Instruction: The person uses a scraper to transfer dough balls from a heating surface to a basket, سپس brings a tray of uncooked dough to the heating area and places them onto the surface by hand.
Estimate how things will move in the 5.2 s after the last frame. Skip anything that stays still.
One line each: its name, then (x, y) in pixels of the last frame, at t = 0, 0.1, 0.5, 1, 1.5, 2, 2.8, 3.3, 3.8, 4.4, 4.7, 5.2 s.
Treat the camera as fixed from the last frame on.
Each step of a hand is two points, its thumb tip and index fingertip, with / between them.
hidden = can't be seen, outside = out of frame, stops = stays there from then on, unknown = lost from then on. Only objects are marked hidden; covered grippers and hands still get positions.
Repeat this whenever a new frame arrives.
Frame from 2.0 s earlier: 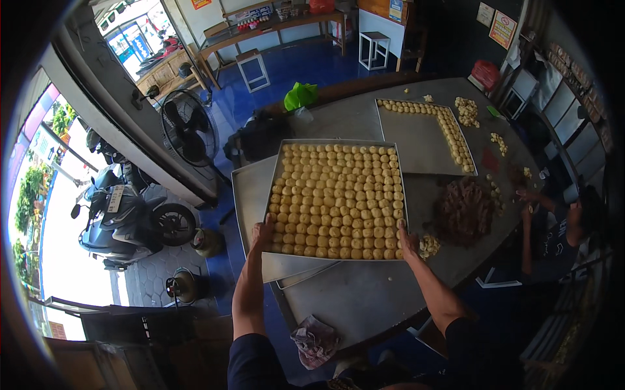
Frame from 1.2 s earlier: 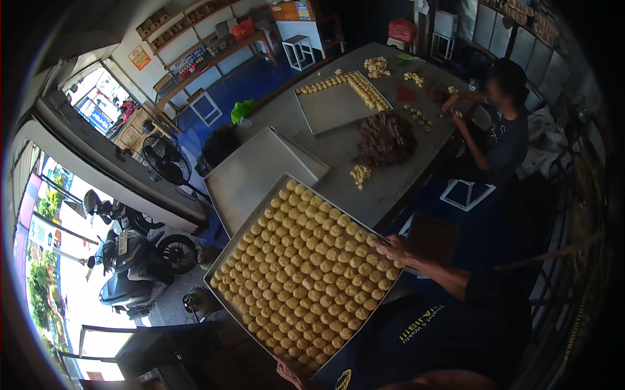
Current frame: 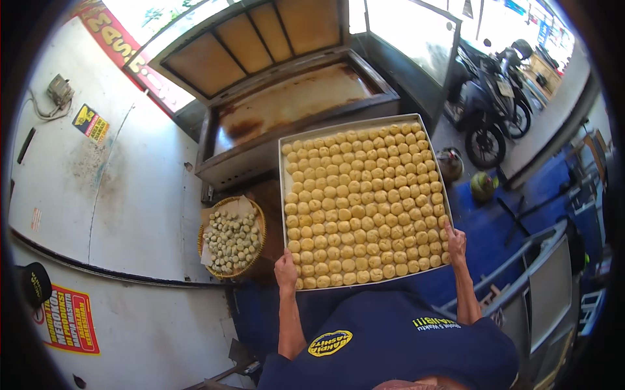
square metal baking tray: (363, 205) (365, 204) (363, 205) (355, 192) (374, 192) (371, 194) (376, 183) (338, 127) (333, 128) (314, 148) (310, 148) (310, 140)
large batch of yellow dough balls: (363, 207) (365, 206) (363, 208) (353, 188) (370, 178) (372, 184) (378, 177) hidden hidden hidden hidden hidden
left hand: (286, 250)/(294, 263) (287, 247)/(294, 258) (282, 251)/(291, 261) (272, 228)/(281, 236) (296, 225)/(303, 237) (294, 232)/(300, 238) (291, 219)/(297, 218) (247, 138)/(254, 144) (282, 207)/(291, 210) (270, 285)/(270, 287) (264, 270)/(263, 270) (284, 194)/(283, 194)
right hand: (448, 223)/(446, 240) (449, 222)/(446, 238) (447, 221)/(446, 236) (435, 206)/(437, 225) (454, 202)/(457, 222) (446, 192)/(449, 213) (456, 201)/(448, 174) (422, 91)/(421, 86) (389, 184)/(386, 182) (303, 162)/(302, 147) (305, 188)/(303, 182) (303, 192)/(303, 190)

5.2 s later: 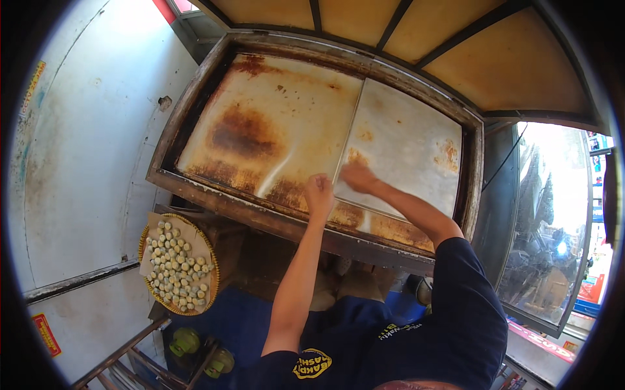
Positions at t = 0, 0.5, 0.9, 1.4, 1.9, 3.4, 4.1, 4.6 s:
square metal baking tray: (403, 151) (396, 150) (388, 148) (398, 145) (421, 153) (567, 203) (477, 365) (465, 369)
left hand: (326, 179)/(324, 176) (282, 202)/(281, 198) (285, 209)/(283, 205) (331, 174)/(328, 178) (361, 163)/(362, 168) (453, 234)/(451, 217) (463, 331)/(459, 329) (467, 347)/(462, 346)
right hand: (342, 184)/(343, 182) (362, 141)/(374, 125) (339, 186)/(336, 181) (343, 198)/(342, 195) (379, 203)/(382, 178) (527, 302)/(526, 293) (431, 388)/(430, 380) outside

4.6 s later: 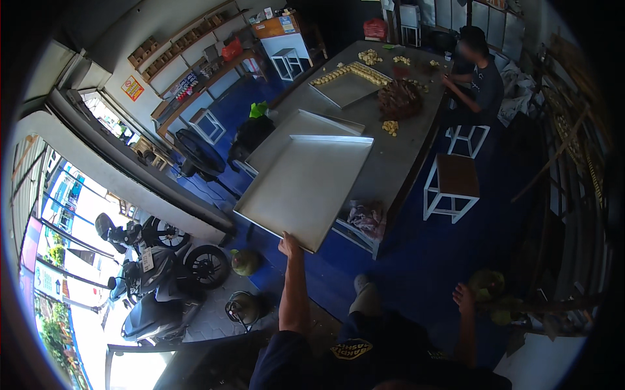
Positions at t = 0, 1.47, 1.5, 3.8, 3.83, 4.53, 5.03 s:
square metal baking tray: (305, 188) (310, 171) (314, 170) (272, 166) stops
square metal baking tray: (350, 84) (350, 84) (350, 84) (335, 188) (330, 201) outside outside
small batch of yellow dough balls: (355, 70) (355, 70) (355, 70) (272, 190) (265, 204) outside outside
left hand: (283, 231)/(290, 231) (297, 196)/(286, 201) (301, 197)/(292, 202) (345, 247)/(331, 246) (347, 264)/(331, 265) outside outside
right hand: (462, 284)/(459, 284) (358, 113)/(361, 115) (357, 113)/(361, 116) (392, 130)/(382, 139) (389, 138)/(379, 147) (276, 389)/outside outside

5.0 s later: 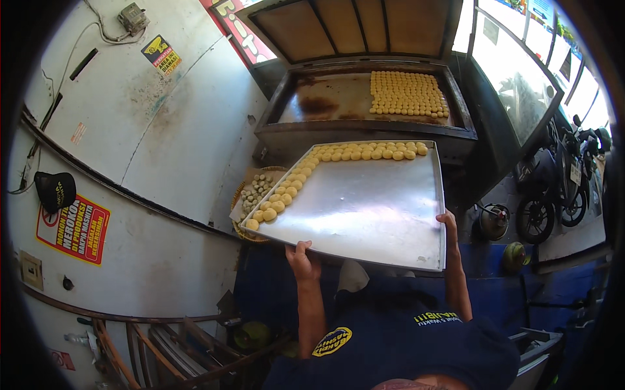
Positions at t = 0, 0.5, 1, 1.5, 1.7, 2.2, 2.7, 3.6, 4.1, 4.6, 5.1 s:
square metal baking tray: (359, 202) (310, 132) (304, 117) (299, 91) (309, 67) (329, 66) (336, 95) (345, 104) (349, 109) (342, 109) (329, 94)
small batch of yellow dough balls: (320, 158) (282, 109) (284, 100) (292, 82) hidden hidden hidden hidden hidden hidden hidden
left hand: (307, 243)/(298, 227) (273, 155)/(268, 150) (274, 126)/(270, 126) (271, 79)/(272, 83) (277, 51)/(276, 58) (316, 75)/(316, 76) (361, 107)/(360, 104) (378, 87)/(371, 80) (371, 86)/(365, 81) (363, 81)/(360, 78) (360, 69)/(356, 65)
right hand: (440, 217)/(430, 209) (371, 140)/(367, 142) (357, 117)/(355, 121) (353, 100)/(353, 91) (348, 74)/(355, 74) (368, 73)/(368, 72) (393, 126)/(395, 128) (373, 244)/(370, 248) (385, 240)/(382, 243) (389, 226)/(388, 232) (376, 99)/(379, 102)

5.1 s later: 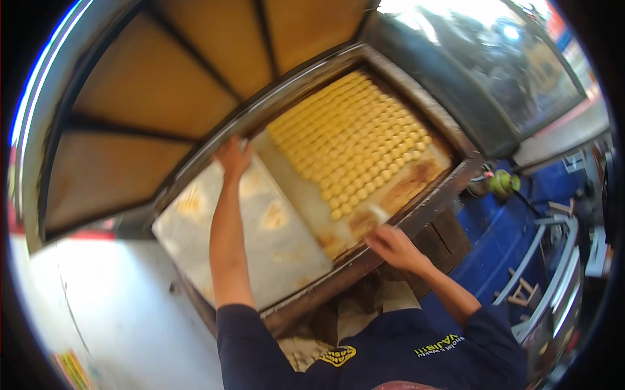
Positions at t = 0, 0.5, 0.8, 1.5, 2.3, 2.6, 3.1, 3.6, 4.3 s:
square metal baking tray: (244, 229) (222, 241) (210, 258) outside outside outside outside (569, 336) (566, 313)
left hand: (251, 143)/(237, 138) (198, 201)/(182, 204) (211, 282)/(200, 299) outside outside outside (539, 359)/(530, 365) (560, 327)/(560, 328) (557, 306)/(553, 309)
right hand: (369, 245)/(372, 242) (267, 208)/(283, 216) (251, 198)/(265, 205) (282, 363)/(285, 351) outside outside outside (442, 361)/(439, 360) (422, 361)/(419, 357)

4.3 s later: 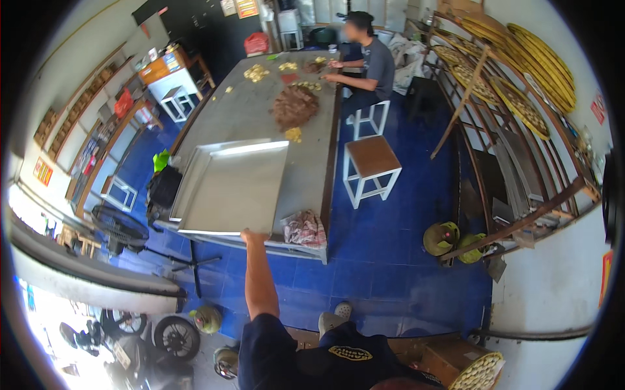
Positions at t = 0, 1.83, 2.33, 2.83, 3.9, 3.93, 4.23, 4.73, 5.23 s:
right hand: (418, 359)/(416, 360) (336, 385)/(334, 384) outside outside outside outside outside outside outside

